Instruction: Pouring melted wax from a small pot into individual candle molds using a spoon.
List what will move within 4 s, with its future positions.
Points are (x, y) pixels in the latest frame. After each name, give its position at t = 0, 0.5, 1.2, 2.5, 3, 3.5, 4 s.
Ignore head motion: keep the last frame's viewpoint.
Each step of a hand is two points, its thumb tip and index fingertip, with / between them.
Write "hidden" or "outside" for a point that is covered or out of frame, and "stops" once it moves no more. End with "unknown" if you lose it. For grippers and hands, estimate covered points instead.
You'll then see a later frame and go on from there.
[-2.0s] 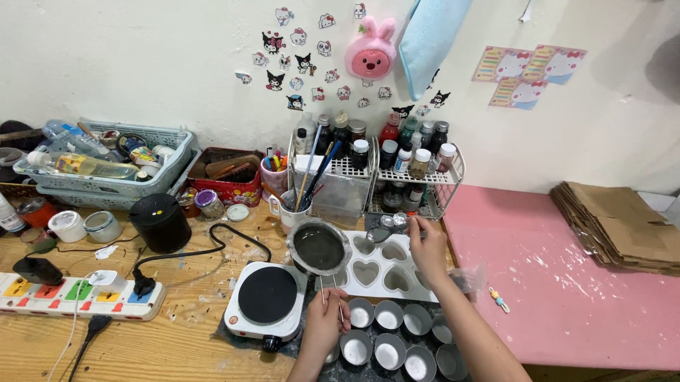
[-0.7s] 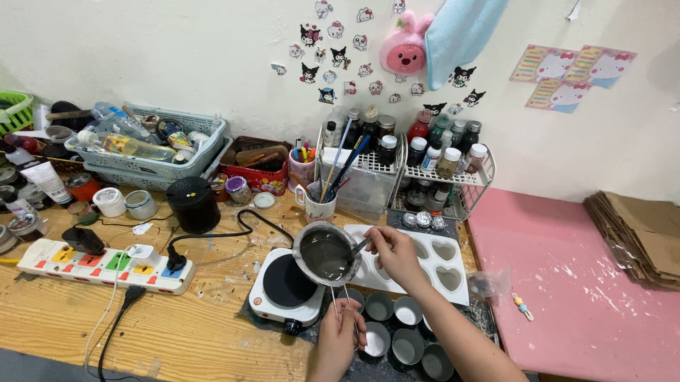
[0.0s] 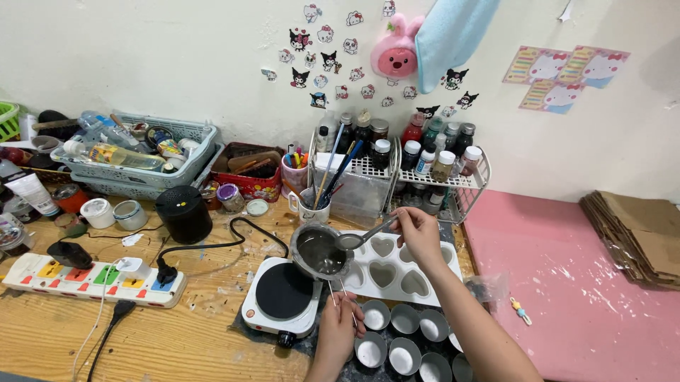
small metal melting pot with wire handle: (321, 251) (314, 253) (318, 261) (303, 256) (305, 259) (325, 263) (324, 263)
metal spoon: (369, 233) (381, 228) (348, 243) (379, 254) (372, 252) (353, 254) (366, 253)
left hand: (348, 298)/(355, 299) (341, 300)/(347, 300) (345, 313)/(350, 311) (331, 307)/(338, 305) (332, 310)/(338, 309) (348, 317)/(355, 316) (348, 316)/(354, 315)
right hand: (400, 210)/(392, 215) (399, 215)/(396, 215) (369, 239)/(365, 234) (401, 233)/(395, 237) (390, 247)/(386, 241) (372, 246)/(367, 243) (399, 226)/(390, 232)

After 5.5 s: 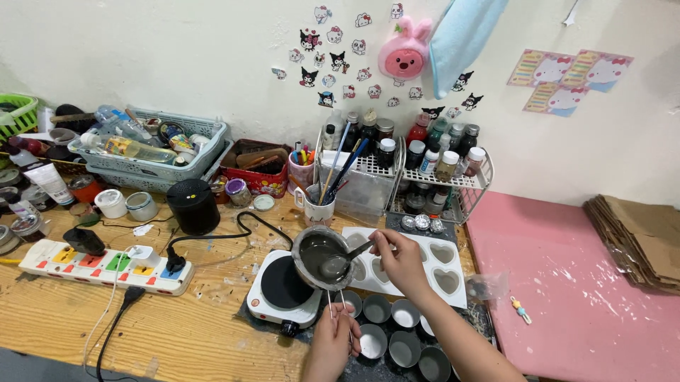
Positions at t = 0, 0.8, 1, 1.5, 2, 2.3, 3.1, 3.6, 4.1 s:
small metal melting pot with wire handle: (323, 259) (300, 255) (302, 255) (327, 249) (333, 245) (331, 242) (316, 241) (314, 249) (346, 261)
metal spoon: (353, 255) (375, 252) (373, 250) (357, 235) (359, 245) (369, 234) (375, 226) (388, 217) (373, 252)
left hand: (346, 312)/(353, 312) (327, 305)/(333, 306) (328, 305)/(333, 305) (350, 300)/(355, 300) (358, 293)/(361, 293) (356, 287)/(360, 289) (344, 289)/(347, 288) (341, 302)/(345, 299) (361, 317)/(366, 318)
right hand: (377, 237)/(370, 239) (393, 242)/(389, 239) (387, 250)/(384, 243) (382, 233)/(376, 228) (389, 220)/(381, 224) (398, 211)/(389, 216) (386, 227)/(384, 220) (424, 210)/(416, 208) (395, 251)/(391, 246)

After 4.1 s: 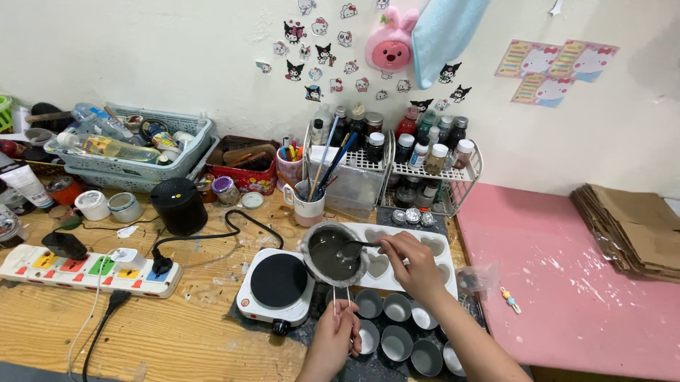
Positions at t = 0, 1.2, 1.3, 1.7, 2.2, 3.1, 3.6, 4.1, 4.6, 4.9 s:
small metal melting pot with wire handle: (335, 255) (327, 255) (328, 255) (333, 252) (357, 251) (339, 250) (363, 252) (373, 251) (357, 250) (355, 251)
metal spoon: (361, 245) (403, 247) (405, 236) (402, 222) (382, 248) (401, 227) (392, 241) (411, 248) (436, 236) (434, 237)
left hand: (351, 310)/(356, 311) (344, 308)/(349, 309) (345, 308)/(350, 309) (349, 304)/(353, 305) (370, 305)/(373, 304) (355, 301)/(359, 300) (377, 303)/(380, 304) (385, 302)/(388, 303) (370, 301)/(373, 299) (368, 304)/(372, 303)
right hand: (383, 244)/(379, 239) (434, 234)/(426, 235) (435, 228)/(428, 228) (419, 229)/(415, 225) (405, 244)/(400, 241) (414, 230)/(411, 226) (415, 243)/(411, 238) (449, 233)/(438, 236) (457, 234)/(453, 230) (468, 235)/(460, 231)

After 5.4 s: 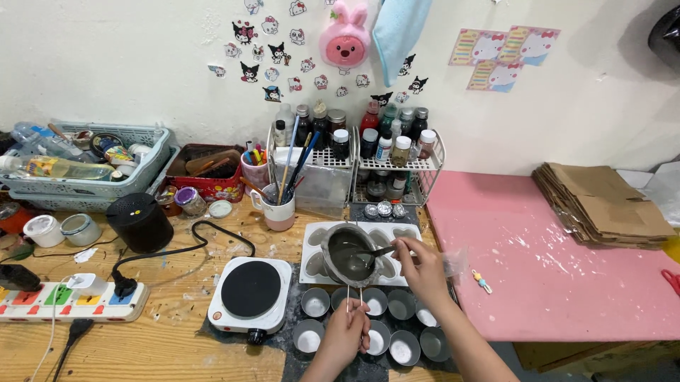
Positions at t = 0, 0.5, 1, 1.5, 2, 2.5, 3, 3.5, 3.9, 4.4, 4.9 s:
small metal melting pot with wire handle: (352, 256) (337, 253) (334, 253) (359, 251) (370, 255) (334, 274) (285, 284) (277, 278) (263, 269) (261, 269) (300, 275)
metal spoon: (377, 254) (404, 249) (410, 250) (396, 242) (393, 260) (361, 267) (310, 289) (322, 277) (341, 278) (326, 286) (335, 262)
left hand: (363, 310)/(367, 311) (352, 307)/(356, 307) (350, 307)/(353, 305) (370, 305)/(374, 305) (381, 308)/(384, 310) (335, 339)/(341, 341) (290, 351)/(298, 354) (284, 343)/(289, 347) (273, 332)/(280, 332) (272, 333)/(278, 333) (304, 338)/(310, 342)
right hand: (399, 245)/(394, 242) (438, 236)/(430, 236) (429, 256)/(425, 251) (426, 248)/(419, 242) (423, 246)/(414, 247) (392, 271)/(386, 266) (337, 267)/(329, 270) (361, 249)/(352, 253) (374, 256)/(365, 258) (343, 291)/(338, 285) (368, 266)/(362, 261)

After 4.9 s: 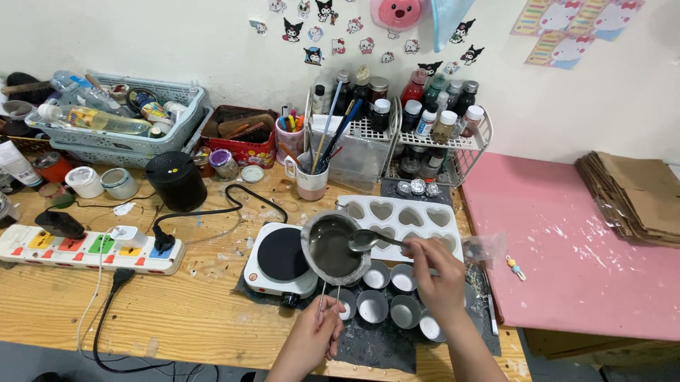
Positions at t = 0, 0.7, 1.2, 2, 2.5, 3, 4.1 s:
small metal melting pot with wire handle: (336, 248) (355, 253) (338, 247) (342, 249) (372, 257) (373, 257) (358, 251)
metal spoon: (379, 239) (385, 258) (406, 262) (415, 252) (400, 259) (406, 262) (423, 275)
left hand: (338, 309)/(343, 314) (355, 317)/(359, 319) (344, 307)/(348, 310) (346, 310)/(350, 313) (368, 316)/(373, 324) (370, 317)/(375, 323) (360, 311)/(364, 314)
right hand: (414, 246)/(408, 240) (425, 238)/(414, 242) (447, 245)/(435, 247) (457, 258)/(450, 252) (424, 257)/(417, 252) (451, 245)/(439, 248) (439, 283)/(436, 276)

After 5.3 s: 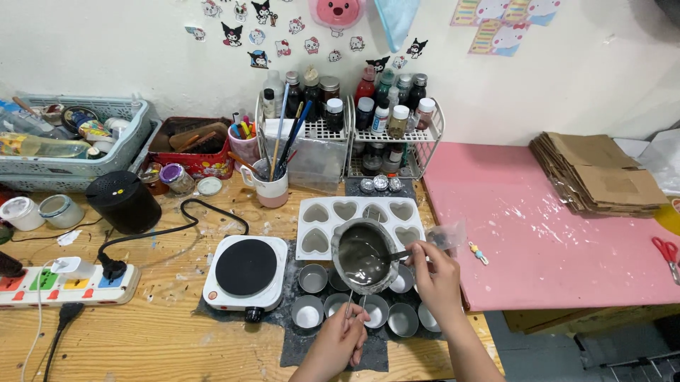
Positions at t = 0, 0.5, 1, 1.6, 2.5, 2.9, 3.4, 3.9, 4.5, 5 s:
small metal melting pot with wire handle: (364, 256) (370, 258) (365, 256) (354, 253) (383, 260) (390, 261) (391, 258) (376, 256) (376, 268) (381, 277)
metal spoon: (388, 259) (396, 260) (414, 263) (421, 271) (407, 260) (414, 268) (445, 270) (451, 274) (463, 280) (434, 277)
left hand: (363, 320)/(367, 321) (366, 323)/(370, 322) (366, 317)/(369, 321) (356, 314)/(360, 318) (379, 322)/(382, 324) (386, 322)/(388, 326) (388, 318)/(391, 322) (375, 317)/(379, 319) (374, 333)/(378, 334) (380, 341)/(384, 346)
right hand: (415, 249)/(409, 246) (435, 241)/(424, 243) (459, 245)/(447, 248) (450, 269)/(447, 265) (432, 261)/(427, 258) (456, 251)/(445, 252) (494, 254)/(482, 254) (480, 273)/(474, 269) (515, 288)/(505, 281) (476, 292)/(468, 284)

